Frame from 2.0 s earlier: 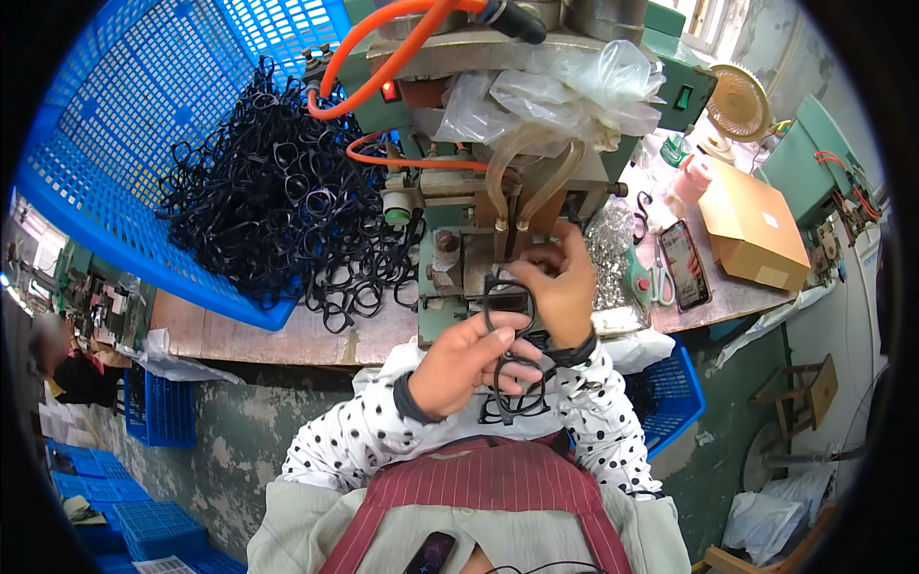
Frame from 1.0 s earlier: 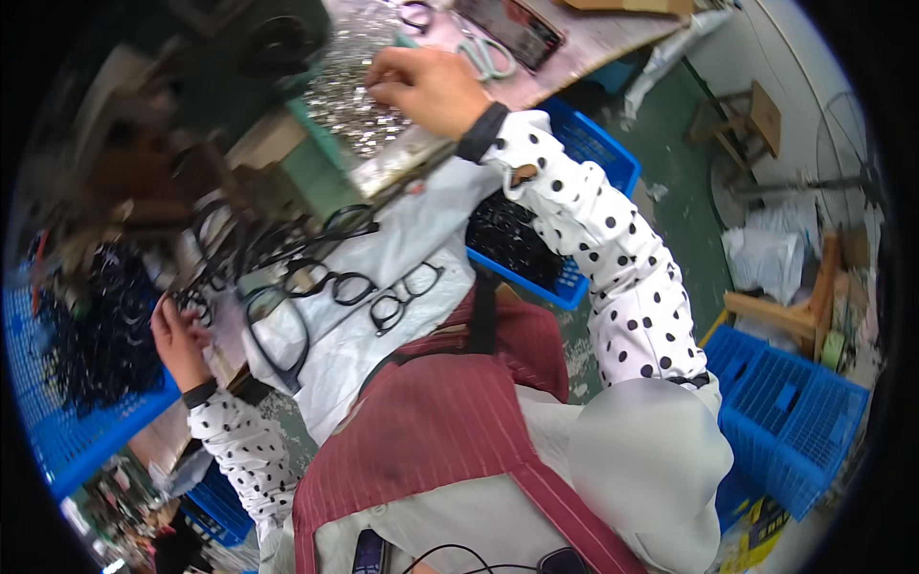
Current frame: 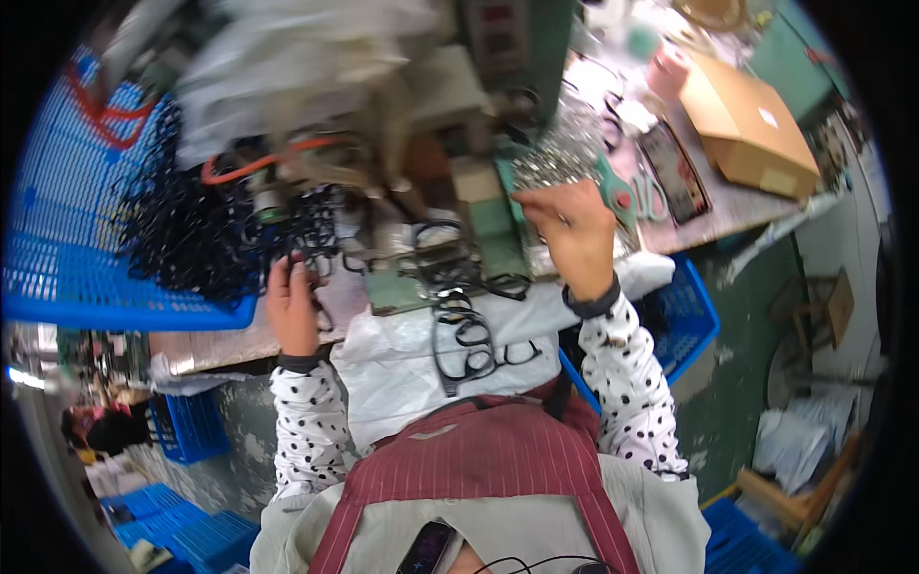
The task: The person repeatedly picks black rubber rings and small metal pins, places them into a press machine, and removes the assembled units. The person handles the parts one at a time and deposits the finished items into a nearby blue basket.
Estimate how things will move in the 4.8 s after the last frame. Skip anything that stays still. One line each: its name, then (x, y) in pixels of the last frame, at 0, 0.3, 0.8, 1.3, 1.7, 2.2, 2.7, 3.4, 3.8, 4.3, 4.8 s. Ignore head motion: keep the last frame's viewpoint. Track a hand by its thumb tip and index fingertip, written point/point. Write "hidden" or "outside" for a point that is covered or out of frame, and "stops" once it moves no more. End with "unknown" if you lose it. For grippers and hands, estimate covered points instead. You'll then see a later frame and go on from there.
black eyeglass frame: hidden (330, 268) (303, 185) (505, 269) (511, 265) (513, 265) (513, 265) hidden hidden hidden hidden
black eyeglass frame: hidden hidden hidden hidden hidden hidden hidden (212, 306) (357, 360) (351, 364) (378, 378)
left hand: (299, 268)/(303, 255) (312, 273)/(315, 259) (259, 216)/(268, 186) (461, 306)/(481, 289) (463, 313)/(482, 289) (333, 144)/(338, 130) (335, 244)/(333, 231) (338, 268)/(331, 255) (472, 313)/(480, 288) (461, 311)/(472, 290) (317, 206)/(320, 200)
right hand: (531, 212)/(520, 194) (463, 210)/(473, 170) (429, 209)/(456, 154) (581, 172)/(594, 153) (580, 194)/(587, 190) (584, 183)/(588, 182) (590, 185)/(590, 177) (435, 207)/(455, 154) (573, 175)/(586, 153) (583, 190)/(586, 189) (584, 192)/(587, 181)

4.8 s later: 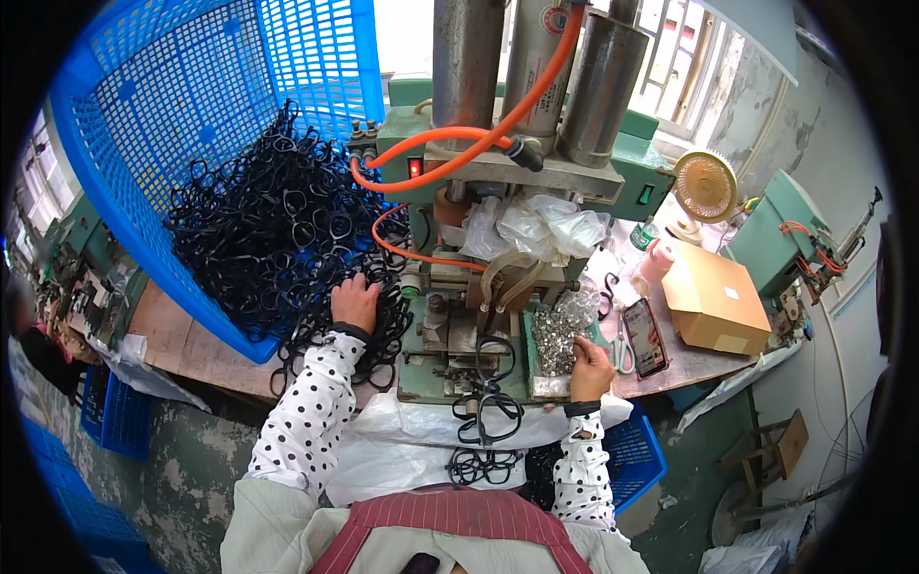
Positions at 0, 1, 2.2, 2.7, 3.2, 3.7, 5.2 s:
black eyeglass frame: hidden (476, 367) (499, 392) (499, 392) (499, 392) hidden hidden
black eyeglass frame: hidden hidden hidden (374, 307) (474, 361) (486, 385) (493, 390)
left hand: (368, 295)/(371, 291) (487, 405)/(509, 388) (407, 300)/(398, 284) (386, 307)/(374, 291) (499, 401)/(510, 377) (495, 417)/(515, 400) (389, 313)/(368, 292)
right hand: (575, 346)/(579, 338) (491, 332)/(521, 301) (575, 341)/(578, 338) (562, 338)/(564, 333) (503, 342)/(527, 314) (500, 330)/(529, 297) (575, 339)/(575, 334)

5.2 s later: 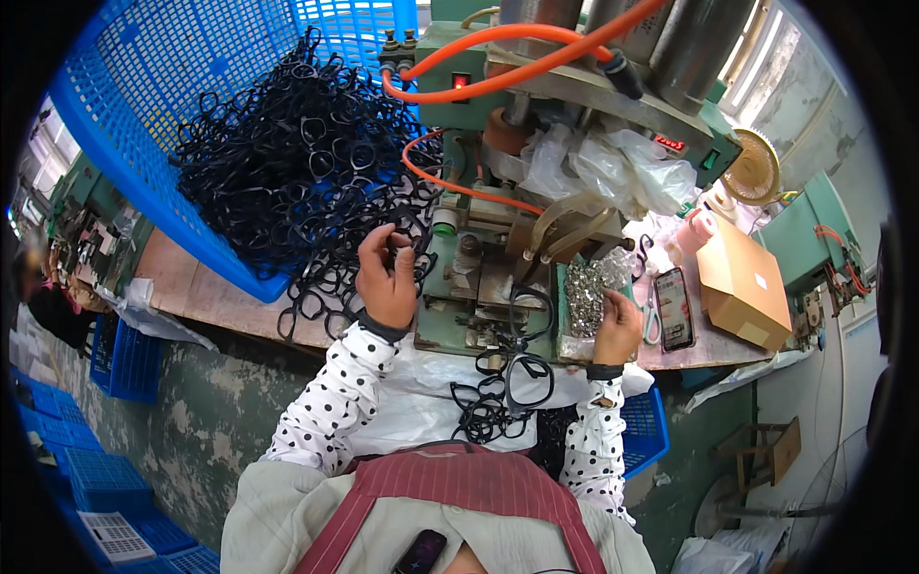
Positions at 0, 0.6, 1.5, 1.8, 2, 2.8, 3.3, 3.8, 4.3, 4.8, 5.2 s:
black eyeglass frame: (399, 247) (509, 323) (529, 349) (529, 351) (529, 351) (529, 351) hidden hidden hidden hidden hidden
black eyeglass frame: hidden hidden hidden hidden hidden (500, 299) (516, 345) (530, 348) stops
left hand: (414, 251)/(391, 226) (528, 376)/(545, 349) (516, 366)/(552, 353) (448, 298)/(452, 279) (395, 254)/(397, 251) (503, 345)/(523, 326) (518, 377)/(549, 366) (515, 365)/(554, 354) (468, 347)/(481, 339) (400, 273)/(411, 267) (488, 327)/(506, 315)
right hand: (607, 300)/(608, 294) (530, 291)/(555, 264) (603, 309)/(607, 304) (613, 304)/(616, 298) (616, 302)/(618, 296) (542, 296)/(566, 272) (534, 279)/(567, 252) (594, 313)/(600, 307) (602, 303)/(608, 302) (599, 296)/(601, 287) (552, 296)/(557, 281)

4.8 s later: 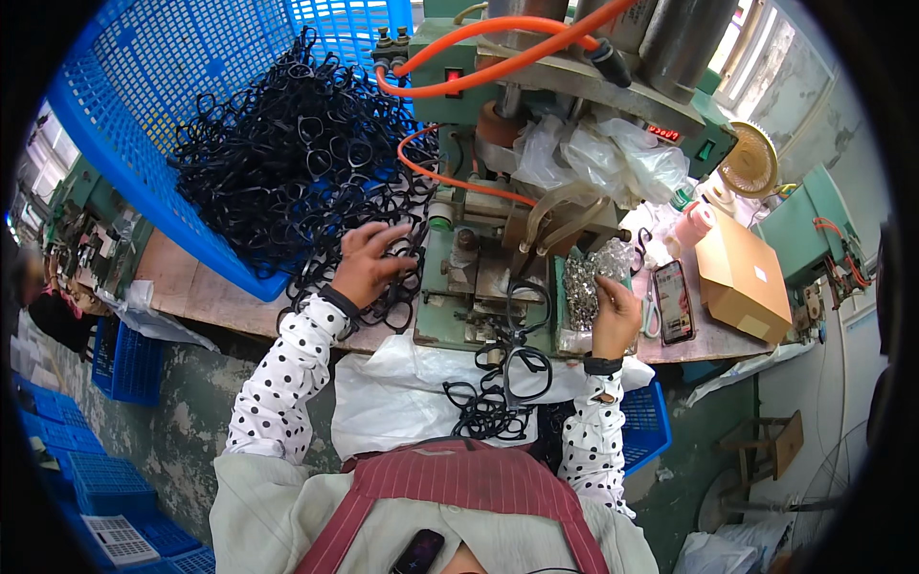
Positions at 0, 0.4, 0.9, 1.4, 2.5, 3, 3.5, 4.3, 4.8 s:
black eyeglass frame: hidden (475, 281) (501, 335) (452, 194) (458, 190) (518, 351) (527, 341) stops
left hand: (398, 270)/(408, 263) (485, 321)/(503, 308) (516, 373)/(536, 353) (446, 209)/(455, 196) (448, 214)/(453, 195) (504, 348)/(539, 335) (513, 351)/(547, 342) (409, 280)/(408, 267) (444, 297)/(449, 283)
right hand: (597, 289)/(599, 280) (549, 288)/(554, 273) (527, 274)/(553, 250) (600, 298)/(604, 295) (517, 278)/(549, 257) (543, 267)/(572, 240) (598, 310)/(608, 307) (619, 300)/(618, 294) (576, 288)/(579, 277)

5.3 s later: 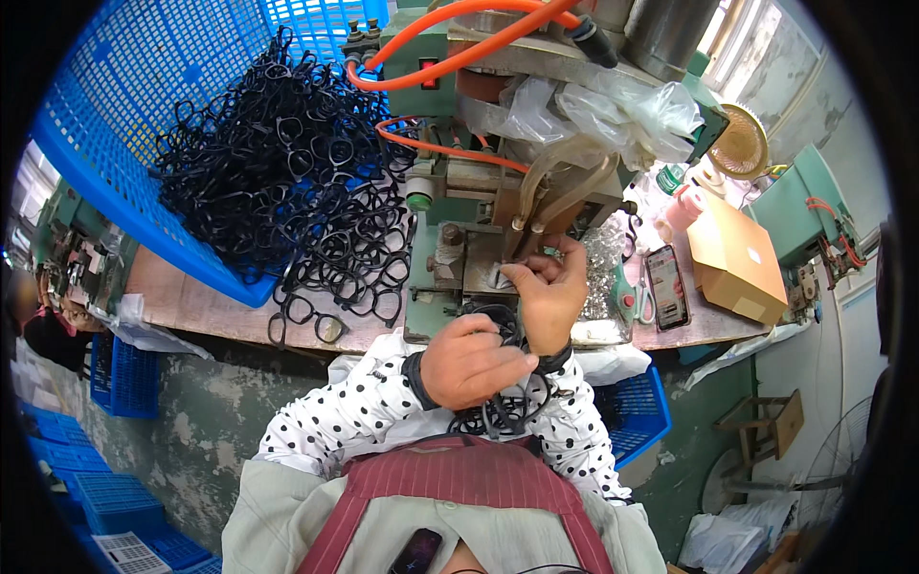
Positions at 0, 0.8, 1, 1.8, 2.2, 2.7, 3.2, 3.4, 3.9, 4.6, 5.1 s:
black eyeglass frame: (498, 337) (519, 336) (515, 335) (518, 342) (518, 342) (518, 342) hidden hidden hidden hidden hidden
black eyeglass frame: hidden hidden hidden hidden (412, 264) (489, 316) (517, 336) (514, 336) (518, 342) stops
black eyeglass frame: hidden hidden hidden hidden hidden hidden hidden hidden hidden (419, 264) (489, 316)
left hand: (504, 370)/(534, 356) (506, 349)/(543, 337) (505, 350)/(542, 334) (335, 287)/(341, 278) (402, 276)/(404, 257) (502, 347)/(534, 330) (510, 357)/(544, 339) (505, 353)/(542, 335) (421, 253)/(407, 237) (405, 264)/(408, 255) (523, 359)/(538, 330)
right hand: (506, 265)/(539, 237) (598, 274)/(615, 262) (597, 299)/(606, 293) (606, 288)/(607, 282) (563, 279)/(564, 269) (518, 276)/(548, 244) (585, 269)/(605, 255) (584, 289)/(593, 280) (594, 281)/(597, 277) (581, 272)/(583, 262) (516, 275)/(544, 246)

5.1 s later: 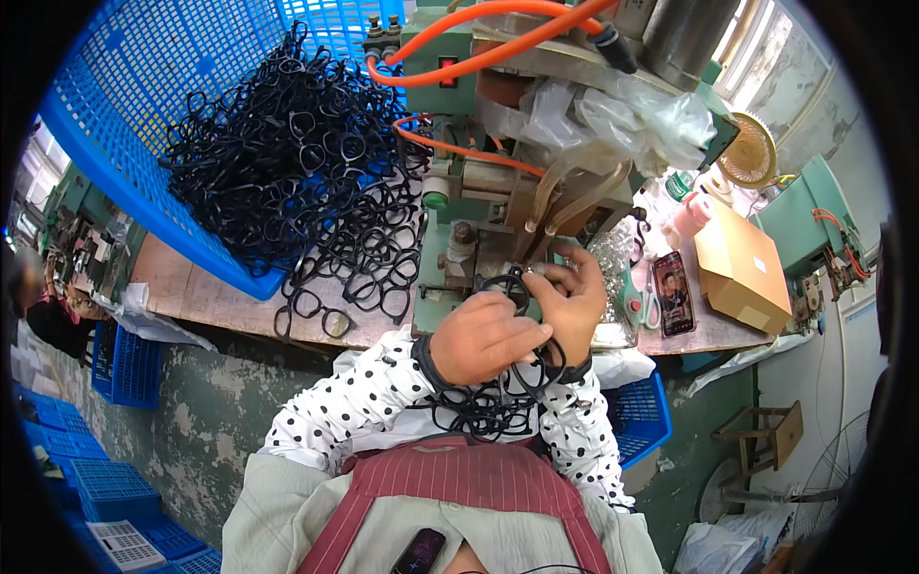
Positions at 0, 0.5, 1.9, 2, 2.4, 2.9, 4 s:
black eyeglass frame: (503, 313) (529, 335) (531, 340) (531, 340) (531, 340) hidden hidden
black eyeglass frame: hidden hidden (350, 189) (357, 213) (501, 311) (526, 335) (531, 334)
left hand: (531, 358)/(548, 330) (514, 353)/(555, 341) (351, 197)/(351, 192) (368, 217)/(368, 211) (522, 354)/(543, 332) (512, 356)/(549, 343) (377, 246)/(375, 236)
right hand: (528, 275)/(556, 248) (602, 277)/(618, 264) (603, 284)/(604, 276) (597, 283)/(599, 273) (530, 273)/(555, 244) (599, 273)/(618, 259) (613, 285)/(612, 280)

